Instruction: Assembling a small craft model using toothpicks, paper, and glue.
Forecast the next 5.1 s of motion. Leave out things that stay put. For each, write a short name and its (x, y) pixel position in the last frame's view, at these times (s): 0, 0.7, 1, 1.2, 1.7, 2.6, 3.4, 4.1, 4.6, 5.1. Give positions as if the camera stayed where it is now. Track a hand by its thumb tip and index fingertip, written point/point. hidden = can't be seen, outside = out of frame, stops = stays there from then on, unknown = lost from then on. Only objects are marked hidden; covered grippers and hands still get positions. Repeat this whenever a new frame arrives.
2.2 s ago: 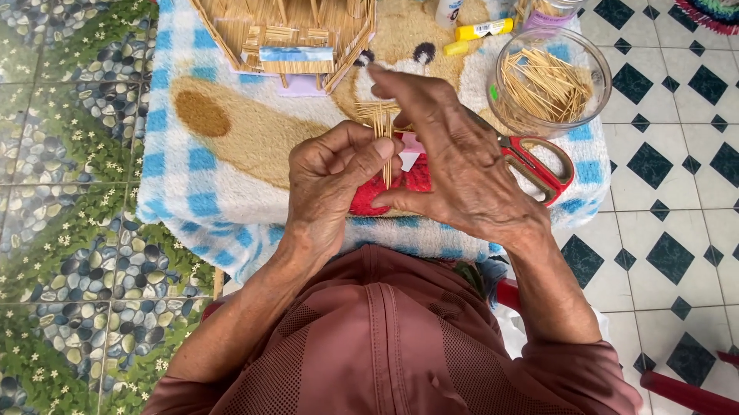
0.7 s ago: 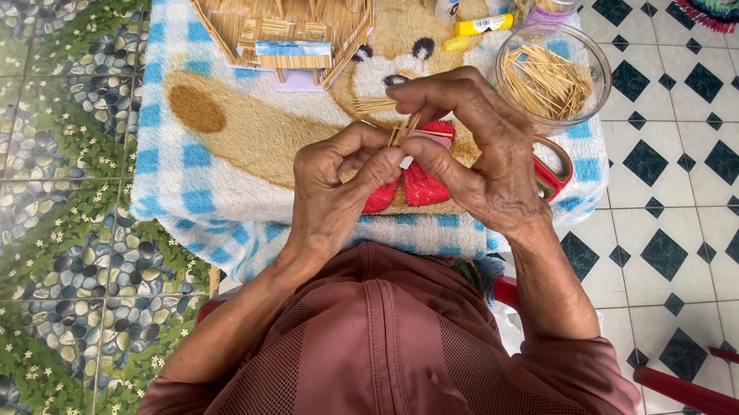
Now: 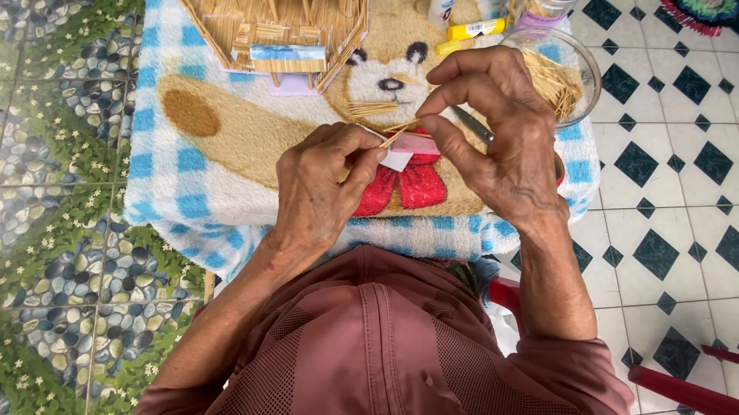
left hand: (381, 148)/(378, 149) (398, 149)/(399, 151) (397, 151)/(400, 152) (398, 151)/(405, 155) (397, 153)/(399, 161) (396, 146)/(392, 151) (395, 143)/(393, 152) (393, 145)/(389, 153) (398, 145)/(394, 153) (395, 140)/(389, 150)

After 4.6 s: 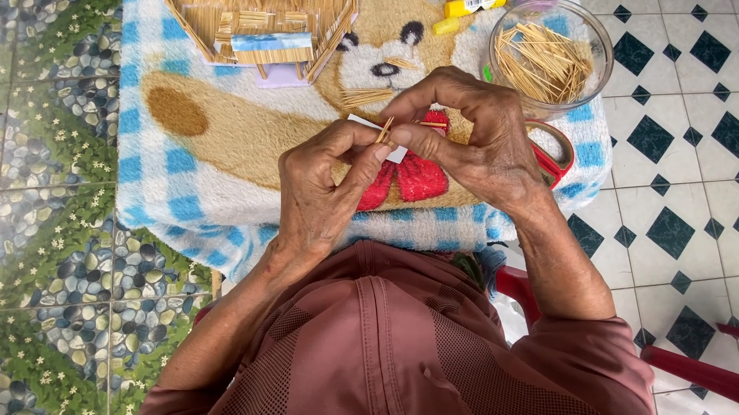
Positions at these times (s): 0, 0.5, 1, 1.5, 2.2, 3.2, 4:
small bundle of toothpicks: (381, 136) (383, 136) (392, 139) (389, 136) (364, 134) (358, 138) (385, 143)
left hand: (387, 145)/(384, 152) (384, 139)/(378, 150) (390, 149)/(393, 154) (389, 141)/(389, 149) (366, 138)/(372, 138) (366, 144)/(374, 142) (387, 154)/(388, 149)
right hand: (391, 127)/(392, 118) (403, 108)/(410, 110) outside outside (348, 194)/(363, 67) (350, 201)/(354, 93) (413, 119)/(415, 115)

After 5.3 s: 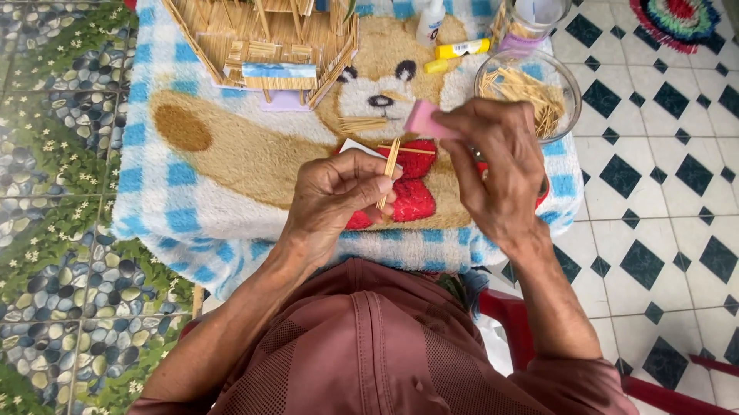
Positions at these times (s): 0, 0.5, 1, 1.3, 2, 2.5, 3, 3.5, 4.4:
small bundle of toothpicks: (389, 172) (385, 191) (383, 193) (384, 190) (397, 196) (399, 164) (371, 152) (381, 160) (389, 167)
small pink paper piece: (428, 120) (401, 163) (398, 162) (396, 158) (421, 142) (434, 146) (421, 142) (430, 140) (431, 133)
left hand: (392, 184)/(391, 178) (396, 189)/(389, 181) (391, 182)/(390, 178) (391, 181)/(392, 179) (399, 193)/(405, 190) (396, 180)/(394, 166) (379, 162)/(383, 159) (386, 170)/(387, 167) (393, 177)/(394, 176)
right hand: (439, 142)/(436, 135) (436, 157)/(424, 157) (426, 163)/(417, 157) (420, 164)/(414, 157) (417, 166)/(394, 159) (398, 181)/(396, 188) (426, 147)/(422, 150) (441, 152)/(437, 132) (438, 148)/(435, 128)

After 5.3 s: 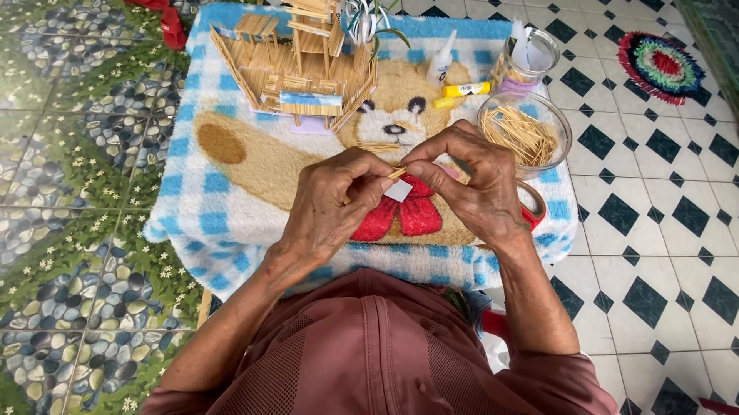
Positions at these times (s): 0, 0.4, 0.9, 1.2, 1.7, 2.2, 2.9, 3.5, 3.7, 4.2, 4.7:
small bundle of toothpicks: (394, 174) (395, 165) (396, 157) (395, 162) (391, 161) (383, 170) (390, 173) (419, 143) (522, 88) (394, 149) (380, 146)
left hand: (390, 175)/(396, 176) (377, 170)/(380, 172) (377, 163)/(383, 169) (373, 157)/(383, 174) (376, 158)/(382, 157) (385, 176)/(387, 165) (381, 166)/(376, 171) (397, 193)/(392, 195) (444, 237)/(426, 244) (468, 345)/(447, 333) (463, 329)/(451, 321)
right hand: (408, 165)/(410, 160) (417, 156)/(424, 153) (424, 151)/(426, 152) (423, 157)/(425, 157) (419, 156)/(424, 158) (420, 172)/(420, 167) (402, 172)/(405, 169) (444, 138)/(451, 144) (542, 94)/(547, 104) (415, 146)/(419, 148) (394, 144)/(398, 143)

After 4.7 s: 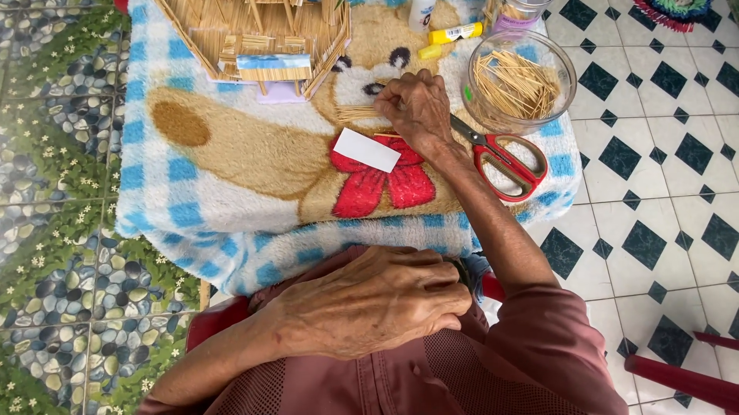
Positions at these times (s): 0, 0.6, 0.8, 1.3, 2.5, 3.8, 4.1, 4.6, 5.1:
small bundle of toothpicks: hidden hidden hidden hidden hidden (545, 45) (567, 35) (568, 40) (557, 48)
left hand: (461, 326)/(446, 316) (455, 323)/(442, 315) (455, 317)/(441, 310) (458, 316)/(452, 310) (466, 301)/(467, 295) (460, 252)/(455, 251) (457, 246)/(455, 246) (456, 245)/(455, 244) (458, 235)/(455, 236)
right hand: (376, 107)/(380, 105) (359, 130)/(361, 105) (361, 122)/(363, 108) (364, 112)/(357, 106) (527, 89)/(531, 87) (539, 62)/(545, 61) (560, 45)/(559, 43) (558, 53)/(557, 56) (551, 59)/(554, 62)

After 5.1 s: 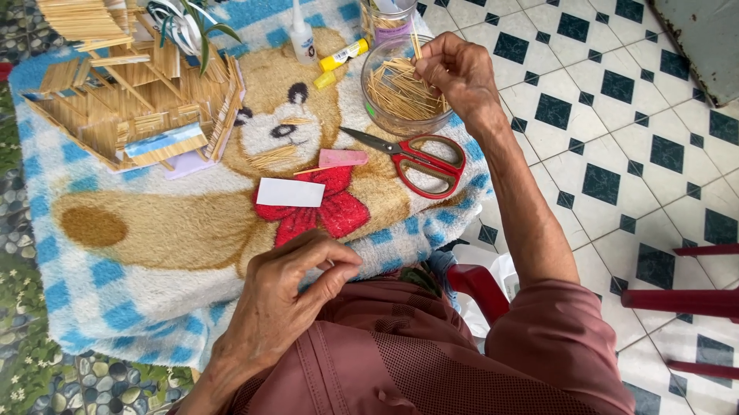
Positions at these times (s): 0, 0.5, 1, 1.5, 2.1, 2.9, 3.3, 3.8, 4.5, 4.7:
small bundle of toothpicks: (418, 51) (370, 103) (312, 168) (229, 167) (245, 209) (243, 209) (242, 207) (235, 211) (277, 224) (278, 225)
left hand: (356, 267)/(355, 268) (346, 255)/(352, 258) (278, 207)/(264, 172) (221, 199)/(221, 179) (241, 208)/(245, 204) (241, 211)/(246, 204) (237, 211)/(238, 204) (233, 207)/(234, 209) (284, 220)/(283, 219) (289, 220)/(285, 222)
right hand: (417, 62)/(421, 64) (432, 72)/(422, 77) (310, 172)/(307, 168) (246, 186)/(243, 176) (304, 247)/(305, 244) (336, 256)/(332, 247) (261, 207)/(257, 188) (247, 221)/(247, 208) (268, 174)/(279, 176) (267, 173)/(278, 175)

